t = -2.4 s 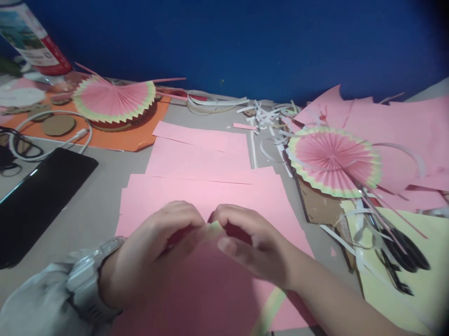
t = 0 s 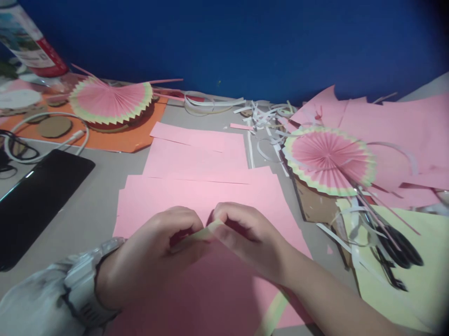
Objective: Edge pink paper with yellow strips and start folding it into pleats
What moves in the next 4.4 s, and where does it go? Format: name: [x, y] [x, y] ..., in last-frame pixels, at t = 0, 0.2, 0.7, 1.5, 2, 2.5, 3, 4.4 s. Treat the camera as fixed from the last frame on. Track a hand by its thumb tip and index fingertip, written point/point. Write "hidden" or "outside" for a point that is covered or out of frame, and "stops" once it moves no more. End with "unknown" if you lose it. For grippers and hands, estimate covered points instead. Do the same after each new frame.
left hand: [209, 241]/[185, 255] [213, 236]/[192, 253] [203, 237]/[199, 250] [209, 239]/[188, 253] [205, 227]/[205, 242] [210, 234]/[189, 257] [209, 237]/[208, 256] [209, 238]/[188, 254]
right hand: [211, 224]/[221, 242] [210, 229]/[226, 244] [216, 233]/[226, 245] [216, 215]/[224, 237] [213, 227]/[224, 243] [212, 253]/[234, 255] [219, 249]/[217, 260] [213, 229]/[227, 242]

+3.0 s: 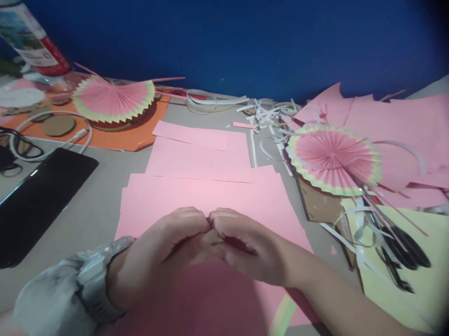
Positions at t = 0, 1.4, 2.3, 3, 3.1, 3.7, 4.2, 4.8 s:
left hand: [212, 236]/[211, 254] [212, 236]/[191, 252] [213, 244]/[206, 263] [214, 246]/[211, 268] [213, 248]/[209, 270] [209, 248]/[209, 265] [212, 242]/[207, 264] [210, 236]/[199, 246]
right hand: [222, 248]/[220, 258] [216, 228]/[230, 241] [219, 259]/[238, 254] [211, 266]/[242, 253] [213, 263]/[242, 251] [213, 257]/[242, 250] [213, 248]/[239, 248] [215, 227]/[228, 240]

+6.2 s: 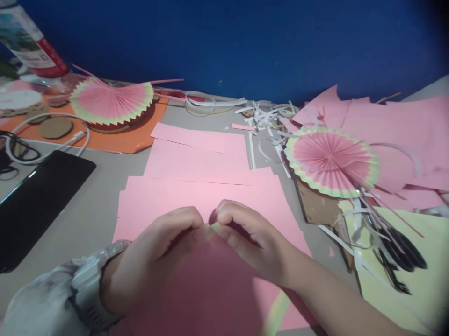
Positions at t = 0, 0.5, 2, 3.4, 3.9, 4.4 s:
pink paper sheet with yellow edges: [225, 278] [226, 279] [235, 281] [211, 202] [216, 204] [219, 209]
left hand: [206, 233]/[195, 251] [201, 237]/[200, 247] [210, 233]/[189, 248] [162, 188]/[159, 196] [166, 187]/[173, 180] [146, 193]/[159, 205]
right hand: [219, 227]/[228, 241] [214, 223]/[225, 239] [226, 204]/[230, 220] [258, 183]/[253, 193] [261, 182]/[249, 189] [275, 197]/[275, 195]

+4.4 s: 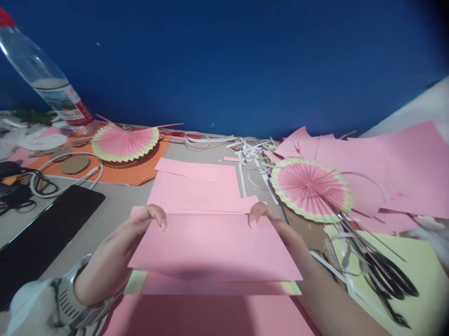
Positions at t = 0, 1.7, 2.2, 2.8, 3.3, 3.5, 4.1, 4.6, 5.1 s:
pink paper sheet with yellow edges: [212, 238] [202, 211] [208, 216] [206, 222] [202, 221] [213, 260] [206, 317] [216, 328] [220, 289]
left hand: [152, 224]/[162, 235] [153, 216]/[152, 225] [162, 223]/[159, 237] [156, 237]/[162, 238] [163, 228]/[158, 205] [161, 225]/[163, 200] [196, 251]/[193, 219] [214, 243]/[199, 199] [219, 221]/[209, 226]

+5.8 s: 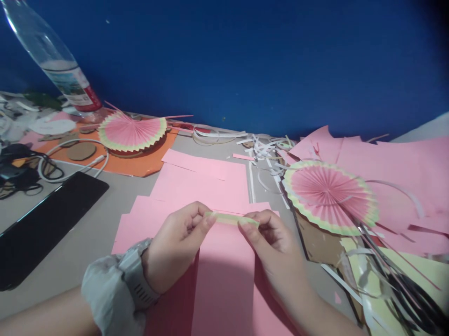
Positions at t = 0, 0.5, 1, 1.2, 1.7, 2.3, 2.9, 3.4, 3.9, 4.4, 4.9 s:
pink paper sheet with yellow edges: [225, 285] [224, 285] [223, 285] [224, 284] [225, 285] [226, 284] [225, 277] [234, 263] [234, 259] [230, 250] [224, 244]
left hand: [216, 212]/[210, 228] [214, 212]/[209, 229] [214, 213]/[208, 230] [215, 214]/[209, 231] [214, 215]/[207, 232] [210, 214]/[203, 231] [202, 210]/[200, 228] [211, 215]/[210, 225] [216, 221]/[202, 245] [210, 213]/[196, 236] [202, 207]/[192, 229]
right hand: [244, 222]/[248, 229] [246, 219]/[245, 231] [247, 220]/[245, 231] [249, 219]/[246, 232] [253, 217]/[247, 230] [252, 217]/[255, 239] [249, 223]/[262, 249] [254, 217]/[268, 245] [261, 217]/[264, 241] [251, 221]/[246, 241] [245, 224]/[254, 247]

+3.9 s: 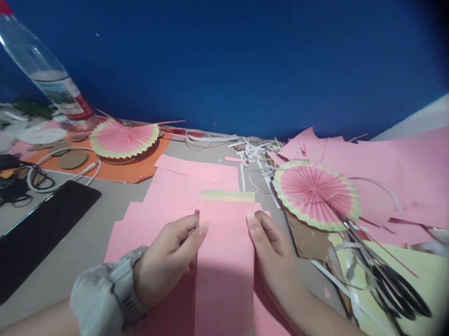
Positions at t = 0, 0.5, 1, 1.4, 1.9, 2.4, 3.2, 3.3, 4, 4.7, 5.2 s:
pink paper sheet with yellow edges: [225, 259] [221, 251] [215, 245] [209, 237] [204, 226] [212, 218] [214, 186] [219, 180] [231, 174] [230, 173] [225, 179]
left hand: [207, 223]/[194, 248] [201, 216]/[188, 240] [193, 210]/[184, 233] [188, 206]/[185, 224] [181, 201]/[179, 219] [186, 203]/[187, 229] [206, 218]/[204, 236] [211, 223]/[210, 234] [212, 218]/[213, 233] [210, 217]/[211, 240] [211, 218]/[210, 242]
right hand: [250, 217]/[254, 241] [240, 222]/[237, 241] [235, 225]/[245, 247] [230, 229]/[249, 251] [227, 231]/[247, 254] [232, 230]/[252, 252] [233, 229]/[235, 255] [235, 224]/[236, 250] [234, 225]/[233, 245] [234, 227]/[232, 245] [242, 221]/[246, 252]

